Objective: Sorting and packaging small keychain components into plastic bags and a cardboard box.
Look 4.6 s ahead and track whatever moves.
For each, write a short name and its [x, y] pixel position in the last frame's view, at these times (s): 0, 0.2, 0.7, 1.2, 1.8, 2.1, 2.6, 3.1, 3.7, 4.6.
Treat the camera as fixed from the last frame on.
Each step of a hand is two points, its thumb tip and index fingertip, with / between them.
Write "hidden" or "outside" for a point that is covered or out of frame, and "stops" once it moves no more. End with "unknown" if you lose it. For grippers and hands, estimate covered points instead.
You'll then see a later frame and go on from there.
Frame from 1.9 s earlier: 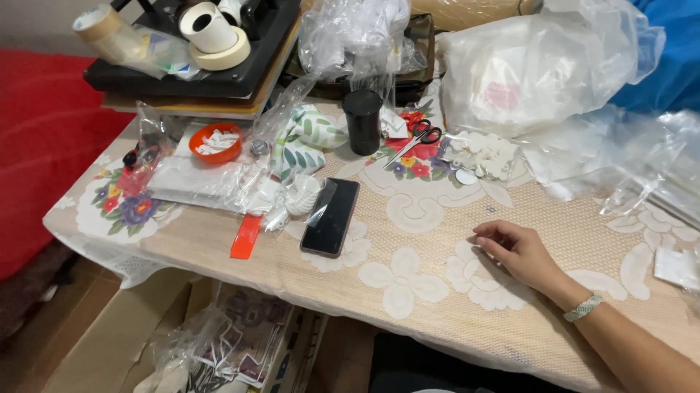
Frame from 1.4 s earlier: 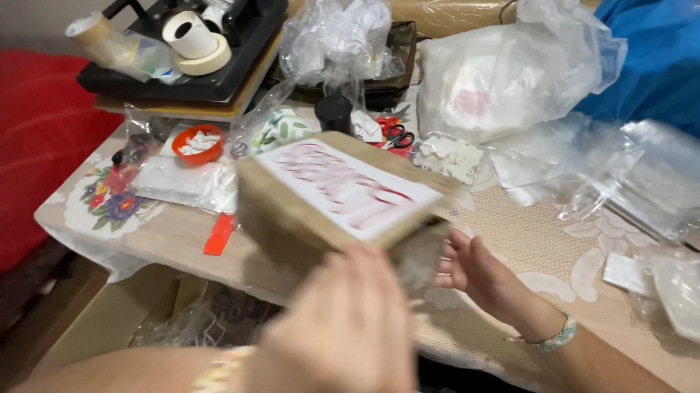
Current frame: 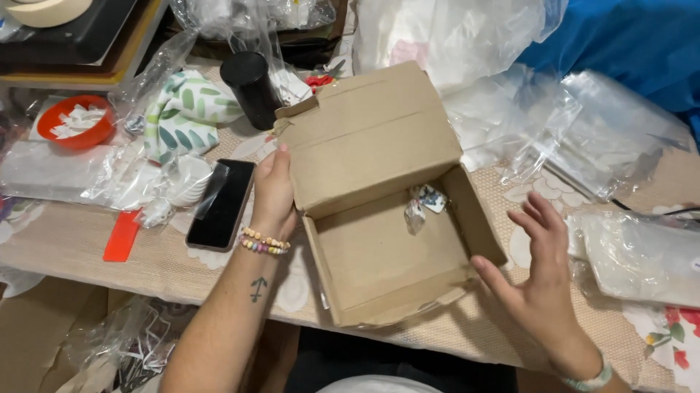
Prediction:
cardboard box with hinged lid: [383, 213] [396, 232] [400, 266] [401, 248] [402, 232] [405, 238] [408, 249] [408, 250] [408, 239] [408, 237]
bag of white scalloped keychain blanks: [381, 121] [381, 121] [381, 121] [381, 121] [383, 108] [379, 115] [382, 118] [406, 89] [386, 270] [366, 266]
left hand: [282, 144]/[304, 148] [318, 141]/[333, 142] [365, 231]/[373, 203] [338, 196]/[360, 204] [375, 221]/[378, 182] [363, 201]/[371, 190] [369, 212]/[373, 200] [369, 211]/[377, 196] [373, 203]/[375, 185] [385, 210]/[397, 205]
right hand: [476, 261]/[507, 215] [464, 233]/[474, 185] [475, 233]/[468, 220] [477, 218]/[469, 207] [389, 123]/[391, 100] [383, 128]/[398, 106] [383, 128]/[396, 119] [412, 82]/[424, 88] [384, 261]/[396, 262] [399, 247]/[398, 253]

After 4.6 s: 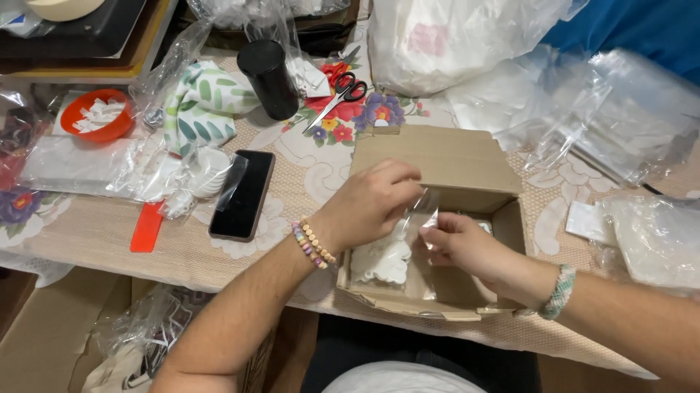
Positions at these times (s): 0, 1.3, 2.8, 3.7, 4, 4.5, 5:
bag of white scalloped keychain blanks: [388, 253] [373, 265] [383, 252] stops
bag of white round keychain blanks: [210, 172] [210, 172] [211, 163] [345, 163] [448, 236] [486, 199] [508, 187]
left hand: [408, 197]/[420, 191] [386, 235]/[390, 239] [230, 178]/[194, 162] [320, 131]/[323, 129] [472, 213]/[466, 208] [417, 162]/[415, 167] [465, 163]/[480, 171]
right hand: [421, 235]/[419, 241] [380, 270]/[391, 270] [463, 245]/[454, 222] [450, 185]/[417, 189] [447, 182]/[397, 200] [502, 168]/[477, 167] [522, 188]/[538, 158]

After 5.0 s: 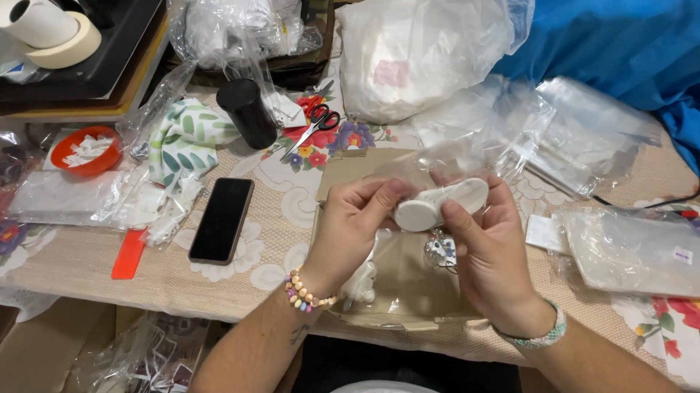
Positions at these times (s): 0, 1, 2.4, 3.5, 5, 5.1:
bag of white round keychain blanks: [440, 203] [419, 207] [435, 203] [388, 251] stops
left hand: [399, 183]/[417, 190] [413, 236]/[423, 166] [400, 219]/[408, 194] [367, 338]/[374, 302] [178, 201]/[175, 200] [168, 199]/[177, 187]
right hand: [452, 204]/[469, 177] [443, 234]/[443, 179] [447, 224]/[450, 179] [388, 252]/[410, 261] [440, 241]/[429, 233] [449, 235]/[438, 232]

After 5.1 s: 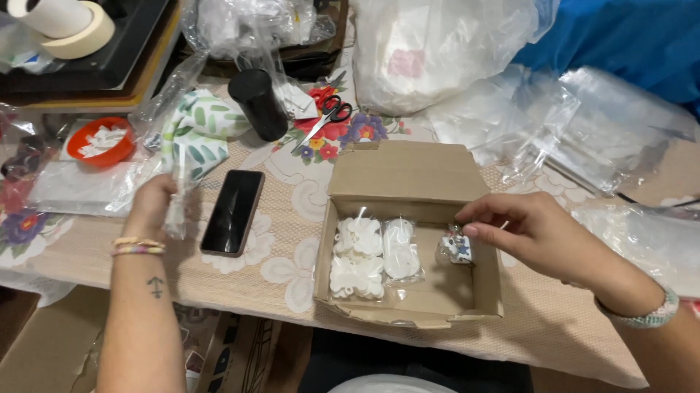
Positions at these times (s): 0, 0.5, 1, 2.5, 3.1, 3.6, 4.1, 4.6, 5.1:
narrow bag of small white blanks: [178, 196] [388, 244] [415, 290] [386, 301] stops
bag of white angular keychain blanks: [156, 200] [156, 200] [156, 200] [156, 200] [158, 202] [121, 217] [286, 224] [385, 236] [380, 245]
long bag of white jagged blanks: [139, 190] [139, 190] [139, 190] [139, 190] [146, 179] [124, 176] [294, 152] [403, 171] [467, 183]
left hand: [182, 189]/[191, 177] [398, 222]/[404, 207] [433, 298]/[437, 289] [338, 307]/[342, 274] [182, 190]/[138, 175] [143, 198]/[135, 198] [300, 198]/[304, 176] [409, 219]/[402, 206] [401, 217]/[406, 201]
right hand: [467, 231]/[455, 227] [456, 217]/[447, 204] [437, 295]/[434, 267] [431, 304]/[430, 287] [445, 279]/[433, 255] [461, 276]/[444, 250] [392, 217]/[383, 189] [411, 178]/[407, 193] [485, 149]/[459, 155]

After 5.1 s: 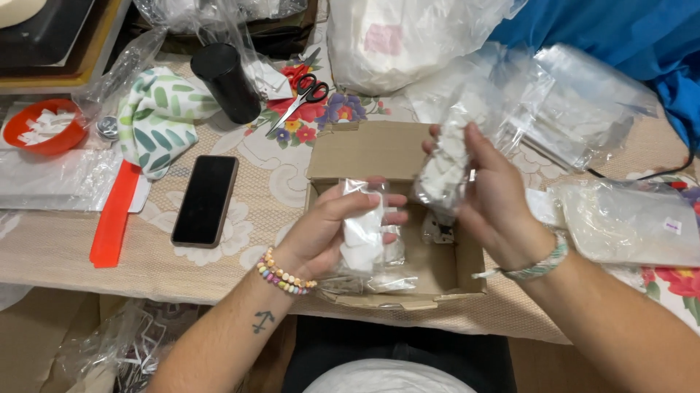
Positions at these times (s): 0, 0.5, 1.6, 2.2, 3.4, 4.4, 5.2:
bag of white angular keychain blanks: [362, 229] [344, 229] [334, 223] stops
long bag of white jagged blanks: [448, 162] [461, 191] [402, 199] [397, 176] [423, 243] [418, 261] [418, 261]
left hand: [384, 199]/[387, 183] [377, 236]/[380, 201] [385, 171]/[404, 173] [379, 160]/[375, 138] [413, 220]/[411, 200] [308, 197]/[301, 170] [297, 204]/[303, 191]
right hand: [466, 126]/[439, 133] [453, 170]/[443, 159] [427, 167]/[402, 175] [392, 227]/[407, 193] [438, 254]/[431, 234] [434, 276]/[418, 225] [348, 236]/[362, 197]

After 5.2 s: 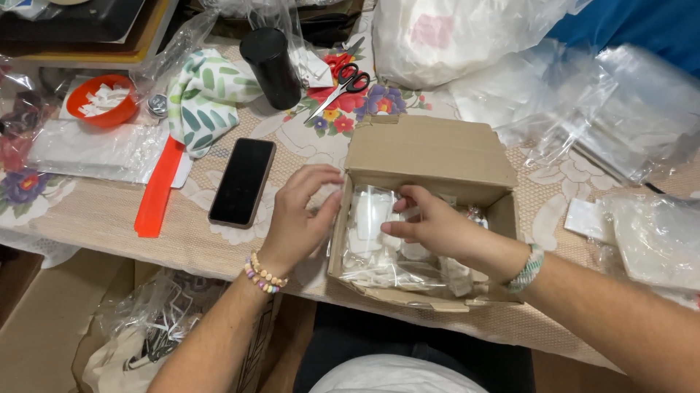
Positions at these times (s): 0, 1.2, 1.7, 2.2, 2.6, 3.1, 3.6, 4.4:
bag of white angular keychain blanks: [372, 218] [456, 240] [472, 260] [474, 253] [476, 250] stops
bag of white rectangular blanks: [313, 69] [313, 69] [313, 69] [313, 69] [313, 69] [313, 69] [284, 30] [426, 216]
left hand: [339, 193]/[346, 181] [453, 219]/[476, 175] [488, 242]/[493, 223] [458, 276]/[483, 220] [467, 277]/[480, 224] [342, 93]/[341, 61] [300, 66]/[295, 44] [519, 109]/[556, 91]
right hand: [386, 230]/[402, 192] [449, 235]/[476, 238] [500, 223]/[501, 200] [487, 267]/[490, 259] [491, 250]/[492, 235] [488, 235]/[479, 210] [501, 215]/[492, 193] [569, 187]/[457, 152]

